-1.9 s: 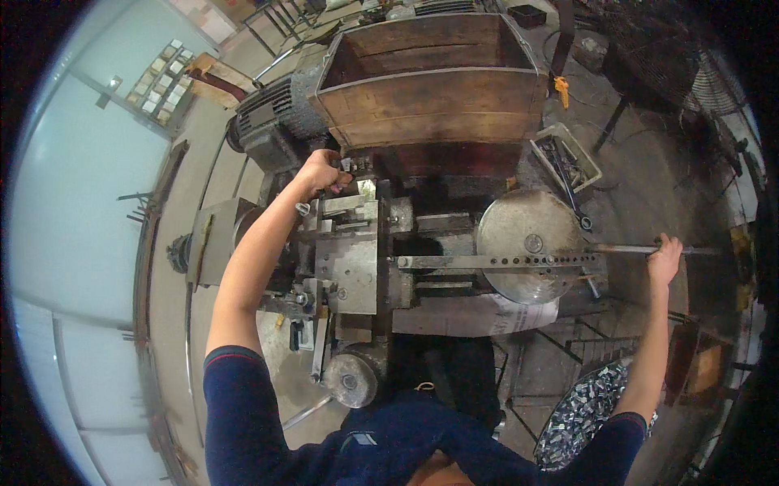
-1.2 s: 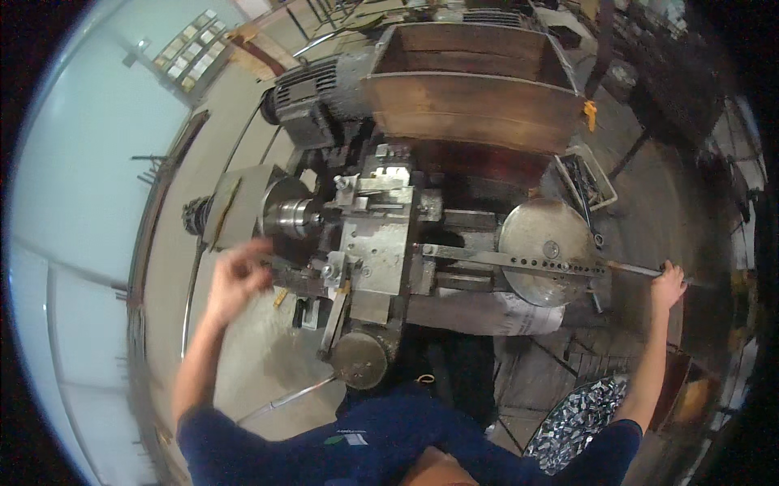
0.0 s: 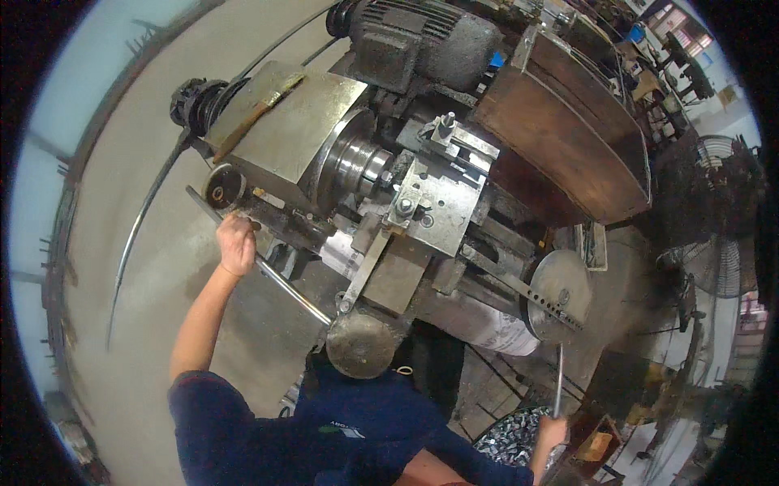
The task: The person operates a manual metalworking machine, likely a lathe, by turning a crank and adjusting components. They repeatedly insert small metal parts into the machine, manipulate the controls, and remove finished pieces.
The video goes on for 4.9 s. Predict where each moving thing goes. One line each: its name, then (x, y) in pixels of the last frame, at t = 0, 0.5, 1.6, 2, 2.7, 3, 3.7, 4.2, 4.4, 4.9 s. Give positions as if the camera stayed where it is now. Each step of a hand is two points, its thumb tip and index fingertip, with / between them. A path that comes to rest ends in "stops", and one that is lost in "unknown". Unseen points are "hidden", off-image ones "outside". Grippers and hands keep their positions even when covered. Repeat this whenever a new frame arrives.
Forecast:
steel lever on large disc: (559, 395) (544, 402) (541, 401) (594, 371) (602, 357) (602, 356) (601, 360) (601, 357) (597, 352) (585, 368)
steel lever on small disc: (256, 259) (255, 261) (254, 257) (254, 261) (240, 316) (240, 316) (240, 316) (240, 316) (240, 316) (265, 253)
left hand: (254, 236)/(256, 229) (250, 237)/(251, 232) (248, 237)/(251, 229) (253, 238)/(256, 236) (391, 105)/(386, 104) (438, 130)/(428, 128) (450, 141)/(429, 137) (322, 142)/(324, 138) (246, 288)/(246, 282) (272, 216)/(271, 211)
right hand: (549, 418)/(557, 419) (529, 426)/(537, 425) (526, 422)/(529, 425) (591, 374)/(597, 368) (597, 359)/(604, 351) (599, 359)/(605, 352) (599, 361)/(605, 355) (599, 360)/(606, 353) (595, 357)/(604, 348) (582, 372)/(588, 372)

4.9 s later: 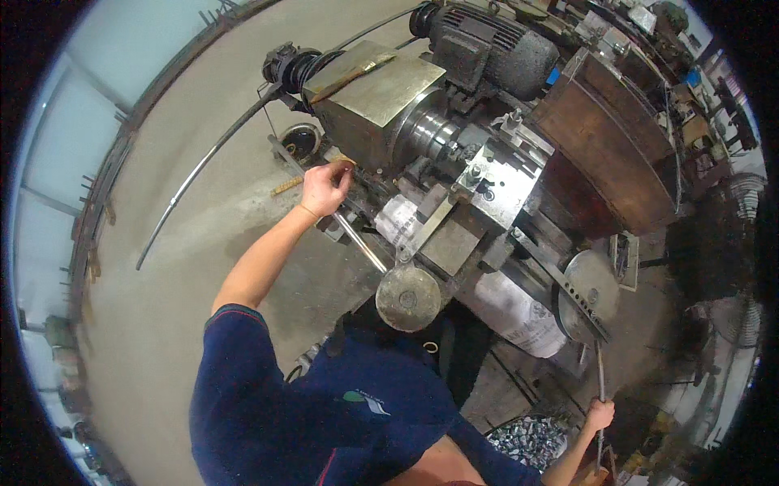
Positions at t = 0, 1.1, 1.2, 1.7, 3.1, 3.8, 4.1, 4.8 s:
steel lever on large disc: (602, 395) (572, 423) (571, 423) (558, 417) (624, 387) stops
steel lever on small disc: (329, 207) (319, 203) (319, 203) (311, 210) (328, 204) stops
left hand: (345, 174)/(345, 170) (302, 188)/(304, 183) (299, 180)/(302, 178) (305, 171)/(302, 168) (312, 171)/(313, 173) (343, 232)/(336, 226) (333, 229)/(327, 221) (342, 223)/(336, 210)
right hand: (598, 400)/(604, 402) (559, 439)/(566, 437) (558, 440)/(565, 438) (538, 447)/(541, 454) (616, 388)/(635, 383) (536, 404)/(543, 398) (568, 390)/(577, 379) (575, 339)/(582, 315)

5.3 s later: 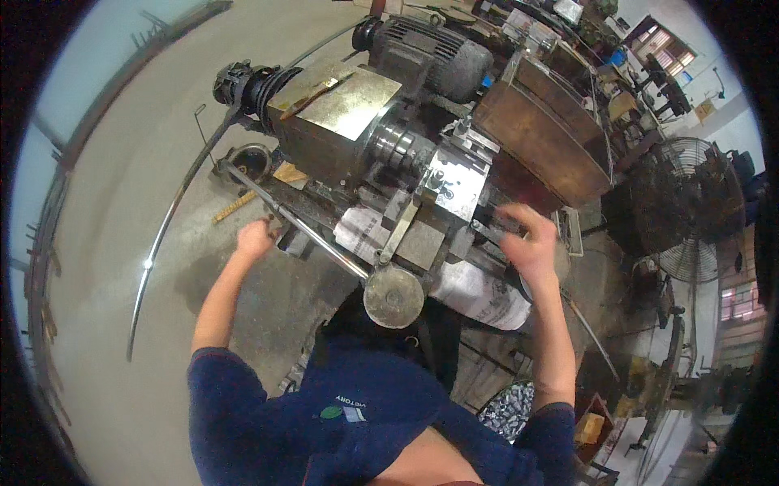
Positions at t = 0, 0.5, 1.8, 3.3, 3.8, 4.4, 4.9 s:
long curved steel lever: (168, 219) (169, 230) (212, 225) stops
small hexagonal metal fitting: (420, 159) hidden (441, 240) (449, 271) (455, 280) (455, 289) (454, 312)
left hand: (279, 230)/(269, 221) (171, 226)/(163, 240) (443, 227)/(445, 248) (443, 260)/(450, 292) (447, 275)/(447, 268) (451, 294)/(458, 284) (453, 307)/(451, 298)
right hand: (509, 237)/(506, 214) (417, 170)/(412, 165) (454, 280)/(449, 260) (457, 312)/(453, 285) (464, 323)/(456, 292) (473, 328)/(454, 305) (487, 327)/(473, 325)

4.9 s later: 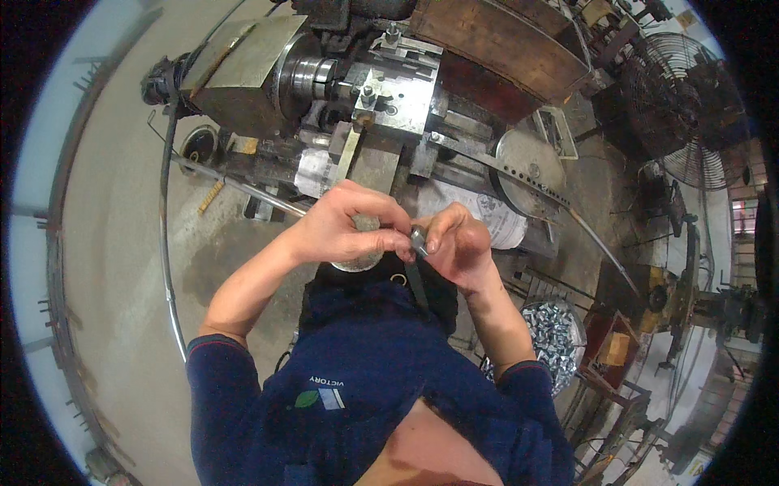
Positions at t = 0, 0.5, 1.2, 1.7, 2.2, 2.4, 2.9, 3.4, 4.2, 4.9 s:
steel lever on small disc: (246, 188) (246, 188) (246, 188) (246, 188) (246, 188) (246, 188) (246, 188) (246, 188) (246, 188) (231, 267)
long curved steel lever: (163, 221) (163, 221) (163, 221) (163, 221) (163, 221) (163, 221) (163, 221) (169, 233) (123, 190) (123, 190)
small hexagonal metal fitting: (417, 239) (421, 220) (419, 217) (417, 202) (391, 193) (377, 186) hidden hidden (344, 85) (344, 85)
left hand: (402, 235)/(398, 224) (398, 216)/(389, 212) (402, 217)/(392, 213) (394, 198)/(419, 223) (393, 198)/(376, 208) (375, 192)/(362, 199) (171, 253)/(158, 246) (178, 258)/(169, 258) (195, 167)/(192, 153) (222, 250)/(219, 256)
right hand: (455, 252)/(434, 253) (453, 260)/(419, 243) (450, 264)/(417, 238) (423, 252)/(402, 221) (402, 242)/(390, 210) (390, 231)/(374, 202) (355, 96)/(358, 93) (335, 73)/(351, 73) (418, 95)/(420, 84) (597, 219)/(600, 217)

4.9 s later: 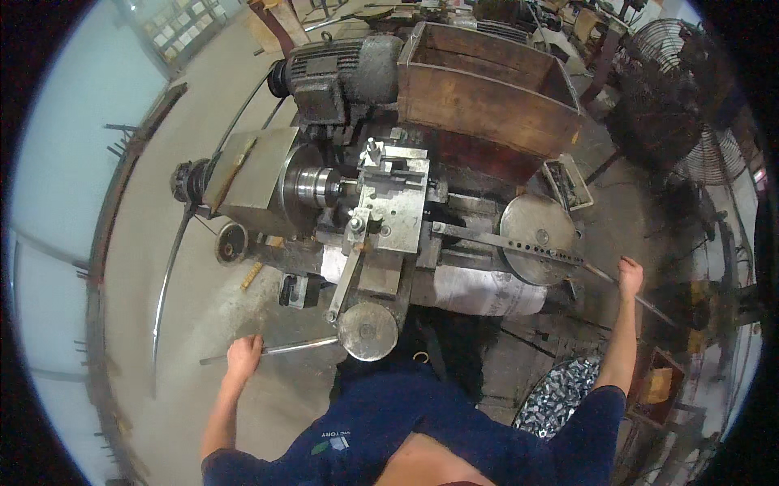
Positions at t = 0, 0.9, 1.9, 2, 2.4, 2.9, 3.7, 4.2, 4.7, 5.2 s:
steel lever on large disc: (627, 290) (626, 297) (626, 292) (625, 291) (623, 288) (624, 316) (591, 346) (592, 353) (588, 357) (582, 365)
steel lever on small disc: (268, 351) (285, 353) (285, 353) (285, 353) (285, 353) (272, 309) (276, 291) (276, 291) (271, 292) (269, 294)
left hand: (259, 336)/(257, 340) (394, 151)/(377, 155) (392, 148)/(376, 151) (387, 141)/(372, 147) (250, 297)/(252, 293) (275, 295)/(276, 291) (294, 303)/(291, 298) (284, 293)/(287, 284) (243, 271)/(247, 269) (250, 266)/(246, 264)
right hand: (621, 261)/(624, 257) (622, 271)/(623, 267) (620, 266)/(622, 263) (620, 264)/(621, 261) (628, 294)/(628, 282) (624, 325)/(631, 315) (587, 378)/(598, 373) (588, 379)/(595, 377) (581, 386)/(589, 387) (570, 393)/(577, 396)

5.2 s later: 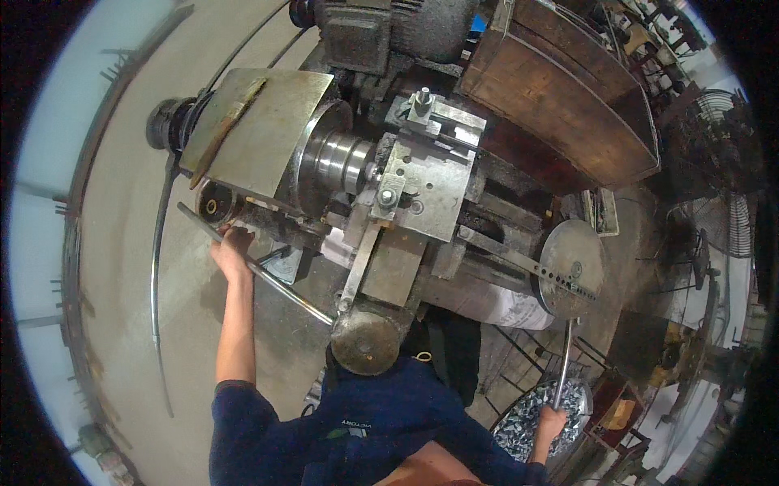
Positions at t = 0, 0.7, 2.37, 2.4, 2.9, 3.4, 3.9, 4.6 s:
steel lever on large disc: (561, 382) (620, 335) (597, 431) stops
long curved steel lever: (157, 249) (157, 249) (146, 283) (148, 279) (156, 285) (178, 291) (175, 299) (175, 299)
small hexagonal metal fitting: (371, 171) (371, 171) (371, 171) (371, 171) (359, 196) (344, 230) (325, 275) (390, 303)
left hand: (232, 228)/(228, 225) (238, 223)/(239, 222) (166, 286)/(159, 284) (165, 284)/(159, 283) (170, 285)/(167, 288) (198, 297)/(192, 301) (290, 257)/(300, 250) (377, 280)/(402, 296)
right hand: (545, 408)/(550, 411) (614, 339)/(628, 332) (441, 192)/(428, 164) (427, 189)/(414, 163) (365, 181)/(364, 170) (371, 172)/(378, 165) (371, 309)/(348, 284) (420, 344)/(394, 316)

